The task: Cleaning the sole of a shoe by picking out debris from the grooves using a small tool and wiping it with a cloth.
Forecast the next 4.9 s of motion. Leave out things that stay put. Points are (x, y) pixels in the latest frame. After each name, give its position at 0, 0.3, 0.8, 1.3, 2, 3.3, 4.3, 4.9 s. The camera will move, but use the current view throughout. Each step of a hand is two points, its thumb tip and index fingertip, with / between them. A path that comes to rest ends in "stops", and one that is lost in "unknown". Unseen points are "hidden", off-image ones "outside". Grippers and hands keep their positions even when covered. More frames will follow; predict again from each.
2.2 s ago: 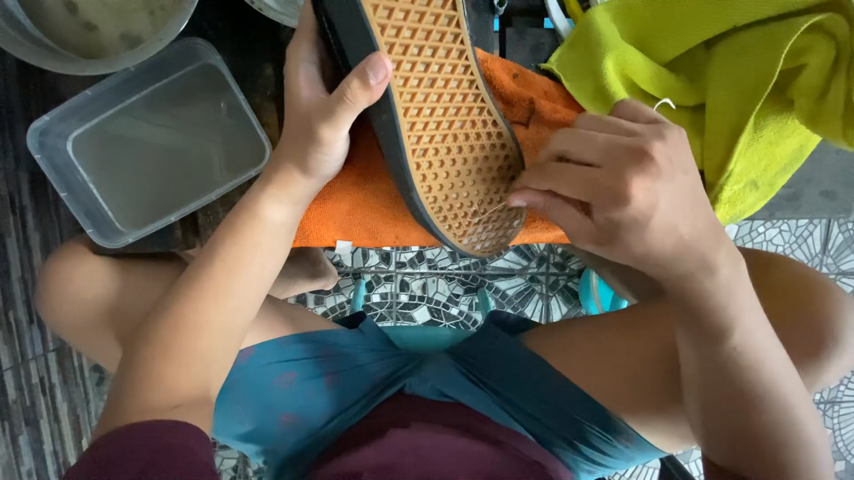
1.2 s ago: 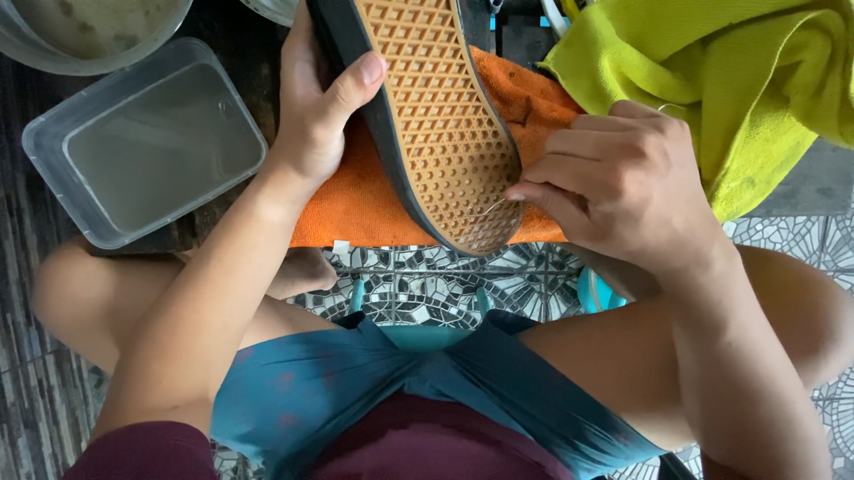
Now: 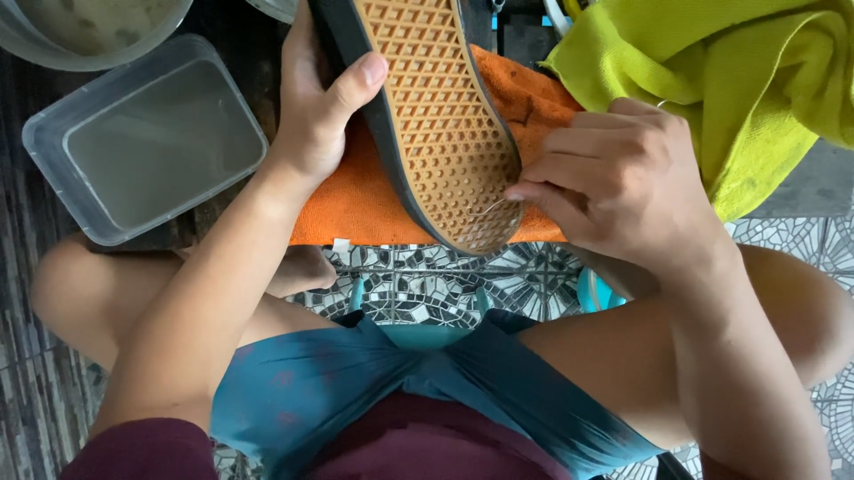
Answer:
thin metal pick tool: (500, 200) (500, 201) (501, 201) (503, 202) (502, 200) (501, 199) (638, 185) (591, 215)
right hand: (503, 175)/(534, 187) (499, 176)/(533, 186) (502, 173)/(534, 183) (507, 172)/(537, 187) (505, 174)/(536, 188) (504, 174)/(538, 186) (615, 178)/(586, 166) (525, 236)/(526, 216)

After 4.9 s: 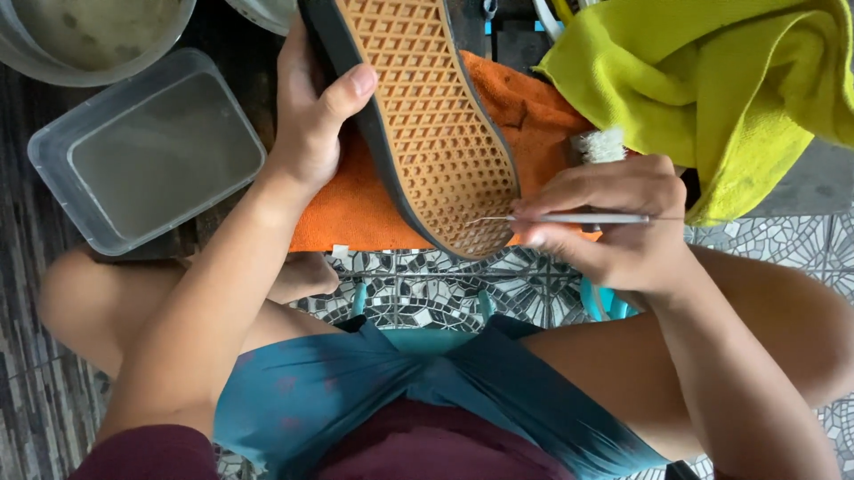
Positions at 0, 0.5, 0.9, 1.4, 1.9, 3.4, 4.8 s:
black shoe with tan waffle sole: (415, 99) (414, 99) (416, 100) (415, 100) (415, 100) (410, 95) (397, 71)
thin metal pick tool: (582, 219) (586, 233) (584, 223) (584, 215) (584, 215) (572, 72) (503, 77)
yellow-green microfiber cloth: (714, 88) (714, 88) (714, 88) (714, 88) (714, 88) (714, 88) (818, 83)
left hand: (366, 73)/(362, 4) (364, 74)/(362, 2) (367, 73)/(365, 5) (365, 74)/(363, 9) (366, 74)/(364, 8) (365, 72)/(358, 6) (366, 70)/outside
right hand: (517, 240)/(518, 220) (513, 248)/(517, 230) (520, 245)/(518, 222) (524, 229)/(520, 214) (522, 226)/(519, 215) (614, 76)/(576, 23) (610, 59)/(629, 1)

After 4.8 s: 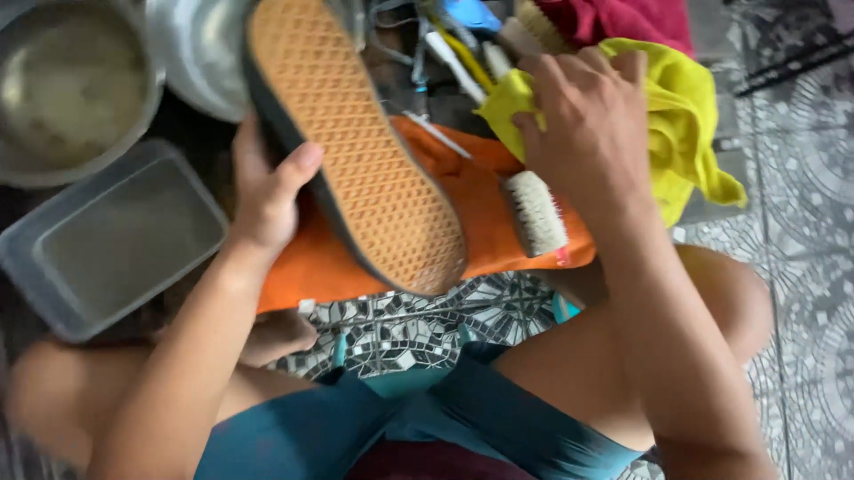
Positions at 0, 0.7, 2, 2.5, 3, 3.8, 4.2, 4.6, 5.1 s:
black shoe with tan waffle sole: (343, 144) (332, 141) (351, 158) (351, 158) stops
yellow-green microfiber cloth: (660, 127) (651, 137) (587, 161) (584, 163) (589, 161) (583, 164) (583, 165) (579, 168) (573, 169)
left hand: (315, 148)/(294, 84) (300, 158)/(286, 90) (310, 151)/(299, 89) stops
right hand: (522, 115)/(525, 71) (538, 203)/(484, 202) (458, 229)/(448, 241) (458, 221)/(453, 233) (514, 242)/(489, 247) (458, 236)/(461, 242) (443, 241)/(449, 248) (442, 247)/(441, 256) (437, 253)/(436, 267)

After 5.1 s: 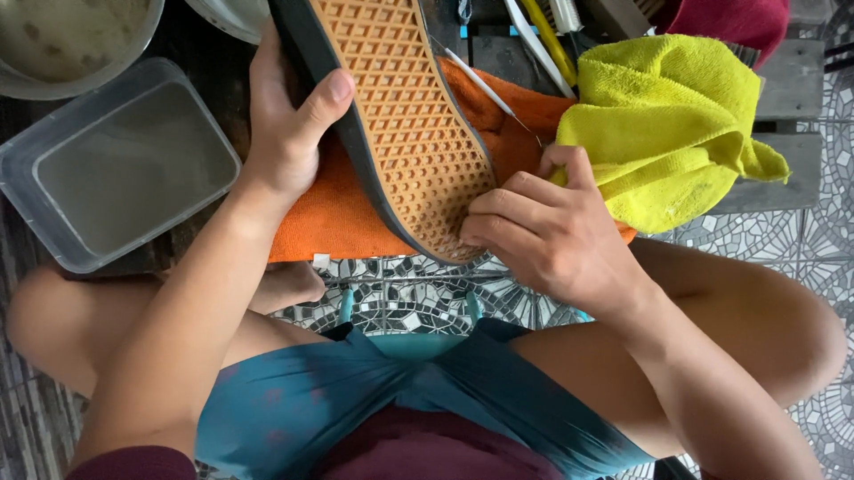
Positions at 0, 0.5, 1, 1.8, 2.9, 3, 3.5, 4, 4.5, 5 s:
right hand: (473, 217)/(470, 232) (485, 214)/(469, 229) (484, 221)/(485, 231) (475, 219)/(479, 236) (487, 225)/(483, 239) (480, 240)/(485, 239) (474, 228)/(475, 237) (482, 235)/(484, 242) (489, 229)/(479, 245) (491, 204)/(501, 211)

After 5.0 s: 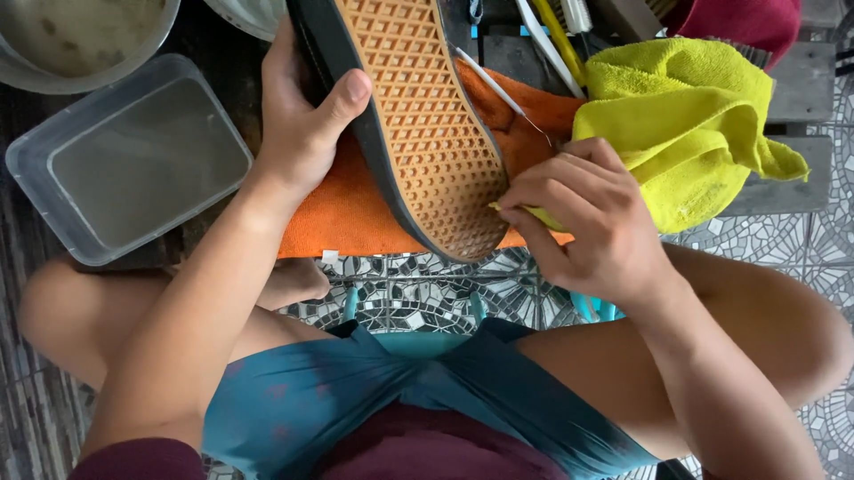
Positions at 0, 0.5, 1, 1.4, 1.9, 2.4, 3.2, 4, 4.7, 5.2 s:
right hand: (502, 202)/(512, 209) (478, 230)/(487, 233) (470, 227)/(481, 236) (507, 220)/(520, 222) (502, 222)/(506, 224) (514, 225)/(508, 221) (498, 216)/(509, 223) (507, 216)/(517, 225) (506, 217)/(516, 219) (502, 209)/(512, 214)

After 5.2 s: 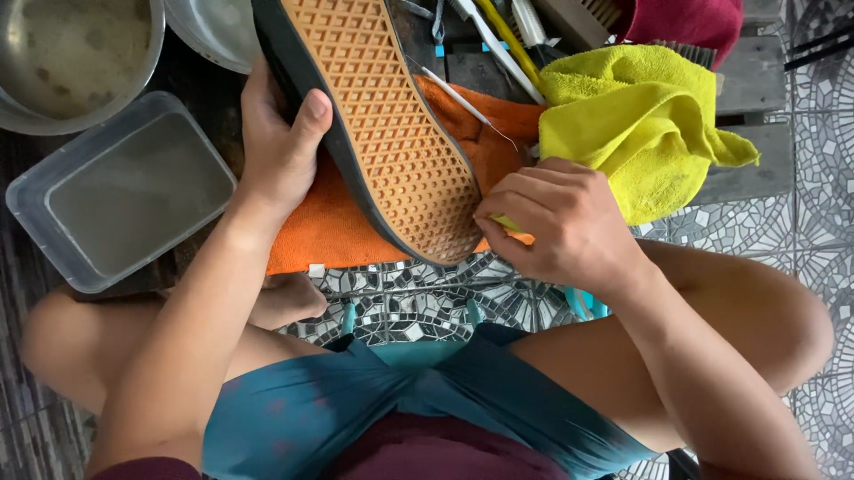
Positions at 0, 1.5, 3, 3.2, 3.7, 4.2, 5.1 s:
yellow-green microfiber cloth: (632, 129) (633, 126) (609, 135) (612, 136) (621, 135) (611, 137) (604, 141)
right hand: (475, 213)/(485, 216) (499, 202)/(498, 204) (450, 235)/(453, 241) (457, 219)/(451, 232) (466, 207)/(467, 212) (459, 225)/(449, 237) (449, 236)/(442, 245)

